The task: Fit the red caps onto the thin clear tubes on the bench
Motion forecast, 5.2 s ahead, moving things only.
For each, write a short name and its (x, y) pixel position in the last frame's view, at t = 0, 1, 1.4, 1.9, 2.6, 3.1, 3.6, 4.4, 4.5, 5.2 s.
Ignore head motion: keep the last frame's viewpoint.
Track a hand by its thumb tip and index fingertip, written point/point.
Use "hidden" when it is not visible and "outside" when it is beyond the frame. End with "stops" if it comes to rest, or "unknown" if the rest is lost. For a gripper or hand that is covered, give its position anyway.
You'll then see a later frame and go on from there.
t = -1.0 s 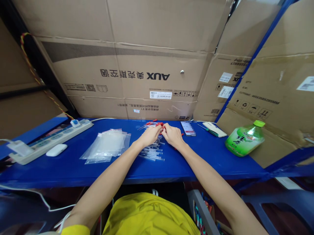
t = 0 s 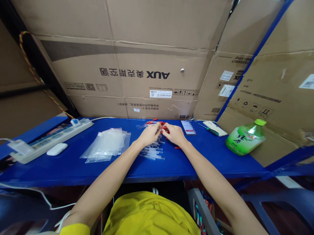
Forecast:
left hand: (161, 130)/(162, 131) (162, 127)/(162, 131) (164, 124)/(160, 133) (154, 123)/(152, 129) (155, 123)/(154, 128) (159, 124)/(158, 126) (162, 126)/(163, 129) (155, 130)/(156, 131) (155, 131)/(156, 132) (156, 132)/(157, 133)
right hand: (163, 130)/(163, 129) (164, 126)/(165, 131) (165, 123)/(169, 130) (172, 125)/(172, 128) (173, 126)/(172, 128) (170, 126)/(169, 126) (166, 124)/(166, 125) (160, 136)/(160, 135) (163, 133)/(163, 133) (164, 132)/(165, 132)

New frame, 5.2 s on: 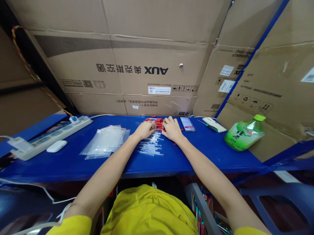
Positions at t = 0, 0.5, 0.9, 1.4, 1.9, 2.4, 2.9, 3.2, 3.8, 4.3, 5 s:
red cap: hidden hidden hidden (165, 118) (165, 120) (161, 119) (160, 120) (162, 122) (166, 126) (167, 128) (166, 125)
left hand: (155, 129)/(156, 129) (158, 124)/(158, 126) (157, 124)/(157, 126) (161, 121)/(160, 126) (160, 123)/(161, 117) (158, 119)/(158, 118) (157, 123)/(160, 124) (159, 126)/(164, 125) (166, 128)/(163, 133) (168, 130)/(162, 138) (164, 123)/(159, 131)
right hand: (163, 129)/(163, 129) (161, 124)/(160, 123) (162, 122)/(164, 125) (167, 113)/(167, 120) (165, 119)/(168, 123) (161, 121)/(161, 122) (161, 120)/(164, 128) (163, 119)/(164, 130) (167, 115)/(171, 128) (169, 113)/(172, 128) (171, 115)/(172, 128)

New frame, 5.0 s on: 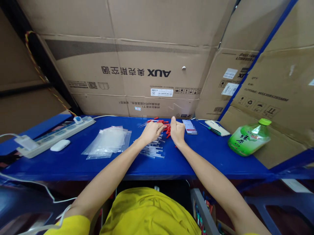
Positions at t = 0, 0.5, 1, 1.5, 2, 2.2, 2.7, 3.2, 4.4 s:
left hand: (166, 125)/(161, 133) (165, 127)/(164, 132) (161, 126)/(161, 129) (162, 126)/(164, 129) (163, 128)/(164, 131) stops
right hand: (173, 117)/(174, 130) (166, 122)/(167, 131) (164, 121)/(168, 131) (165, 120)/(169, 130) (164, 121)/(166, 131) (165, 122)/(164, 131) (166, 120)/(165, 130) (165, 123)/(169, 132) (168, 120)/(169, 131)

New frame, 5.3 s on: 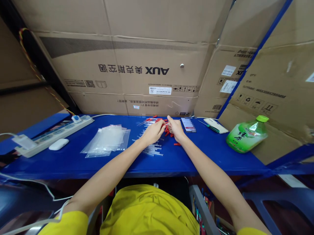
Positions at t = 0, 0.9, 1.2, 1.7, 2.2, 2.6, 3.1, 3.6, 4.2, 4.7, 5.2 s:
thin clear tube: hidden hidden hidden hidden hidden hidden hidden (165, 128) (160, 117) (150, 117) (149, 119)
left hand: (165, 127)/(165, 128) (163, 127)/(170, 125) (163, 127)/(169, 126) (163, 126)/(168, 127) (163, 126)/(165, 131) (163, 125)/(169, 126) (162, 127)/(163, 130) (168, 127)/(166, 134) (159, 117)/(160, 116) (147, 115)/(149, 116) (147, 119)/(147, 118)
right hand: (168, 114)/(172, 126) (164, 120)/(165, 130) (164, 120)/(164, 130) (164, 119)/(162, 129) (164, 121)/(164, 130) (163, 121)/(162, 130) (166, 118)/(164, 128) (167, 115)/(174, 127) unknown

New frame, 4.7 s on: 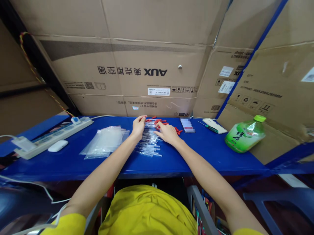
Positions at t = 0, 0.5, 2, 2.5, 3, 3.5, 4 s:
left hand: (146, 116)/(148, 117) (146, 119)/(146, 119) (154, 127)/(155, 125) (155, 127)/(157, 123) (154, 116)/(153, 116) (160, 125)/(161, 125) (160, 126)/(159, 128)
right hand: (154, 132)/(157, 127) (150, 133)/(149, 131) (169, 122)/(170, 124) (160, 125)/(160, 125) (161, 119)/(161, 116) (165, 118)/(165, 129) (164, 118)/(162, 129)

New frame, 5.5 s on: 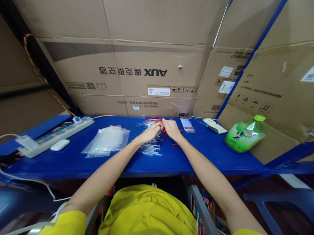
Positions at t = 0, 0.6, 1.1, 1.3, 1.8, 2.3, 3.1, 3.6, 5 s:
right hand: (162, 118)/(162, 130) (161, 119)/(160, 129) (165, 116)/(170, 126) (167, 115)/(170, 125) (165, 115)/(168, 126) (163, 118)/(165, 129) (162, 117)/(164, 128) (164, 117)/(168, 128) (168, 116)/(172, 125)

